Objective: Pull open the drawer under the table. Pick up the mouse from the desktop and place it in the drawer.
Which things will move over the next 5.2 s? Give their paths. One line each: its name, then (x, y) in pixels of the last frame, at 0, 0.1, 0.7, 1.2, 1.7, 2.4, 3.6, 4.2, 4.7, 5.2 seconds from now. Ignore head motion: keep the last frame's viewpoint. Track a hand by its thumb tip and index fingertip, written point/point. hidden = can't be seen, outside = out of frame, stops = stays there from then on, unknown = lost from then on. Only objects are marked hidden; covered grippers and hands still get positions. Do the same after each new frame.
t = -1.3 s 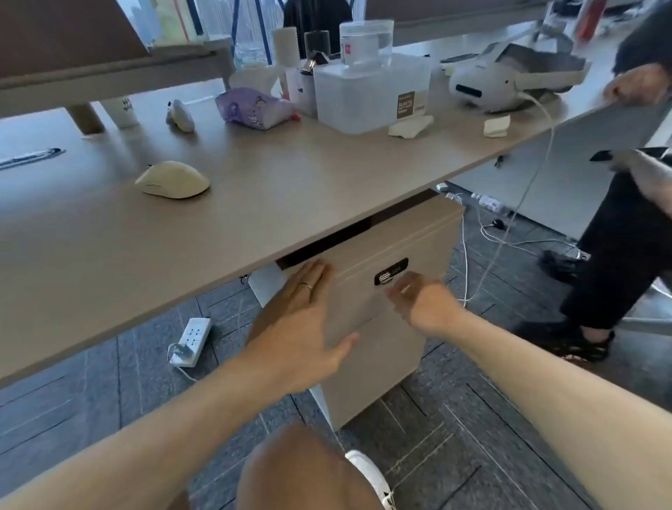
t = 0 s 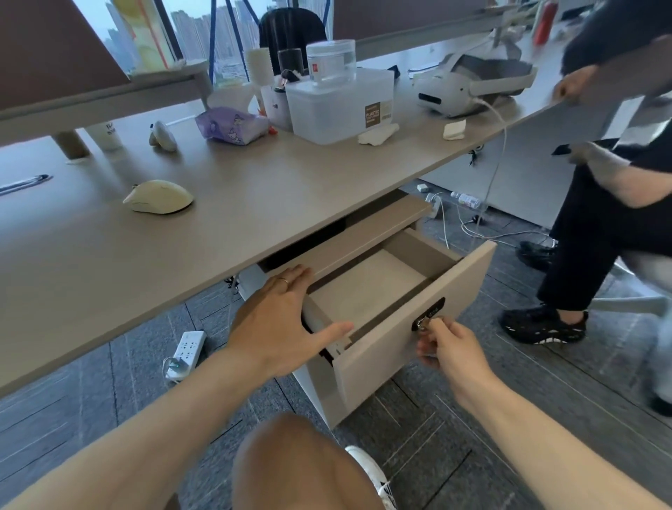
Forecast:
beige drawer with black lock: (404, 310) (411, 316) (426, 338) (422, 338) (432, 339) stops
cream computer mouse: (159, 197) (159, 197) (159, 197) (159, 197) (159, 197) (143, 193) (417, 201) (398, 278) (375, 300) (364, 304)
left hand: (354, 320)/(313, 258) (353, 324)/(313, 259) (359, 341)/(314, 262) (357, 343)/(314, 264) (196, 244)/(175, 205) (98, 274)/(91, 240) (339, 304)/(334, 252) (364, 347)/(316, 258) (361, 340)/(314, 260) (360, 336)/(313, 266)
right hand: (428, 323)/(422, 332) (440, 332)/(432, 340) (479, 366)/(474, 376) (481, 368)/(475, 377) (384, 285)/(400, 240) (128, 214)/(127, 182) (417, 221)/(404, 176) (402, 288)/(381, 263) (386, 314)/(369, 292) (368, 321)/(360, 285)

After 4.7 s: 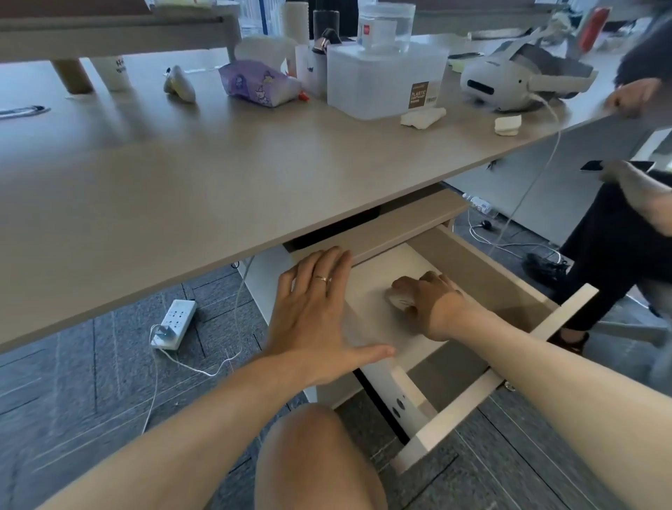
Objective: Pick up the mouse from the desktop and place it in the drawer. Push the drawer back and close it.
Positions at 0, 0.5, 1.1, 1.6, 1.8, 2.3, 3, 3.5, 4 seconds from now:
beige drawer with black lock: (452, 349) (452, 349) (452, 349) (452, 349) (448, 338) (437, 324) (402, 285) (395, 270) (395, 268)
cream computer mouse: (406, 299) (395, 302) (406, 301) (426, 311) (426, 311) (426, 311) (426, 311) hidden hidden
left hand: (398, 344)/(350, 247) (395, 339)/(346, 253) (396, 343)/(347, 255) (396, 338)/(348, 248) (399, 339)/(350, 246) (414, 338)/(352, 247) (356, 309)/(351, 254) (319, 289)/(347, 254) (316, 294)/(346, 255)
right hand: (411, 315)/(393, 288) (391, 319)/(384, 279) (415, 318)/(393, 287) (489, 309)/(526, 251) (523, 330)/(544, 313) (489, 310)/(499, 301) (419, 273)/(424, 265) (392, 267)/(393, 249) (400, 267)/(401, 254)

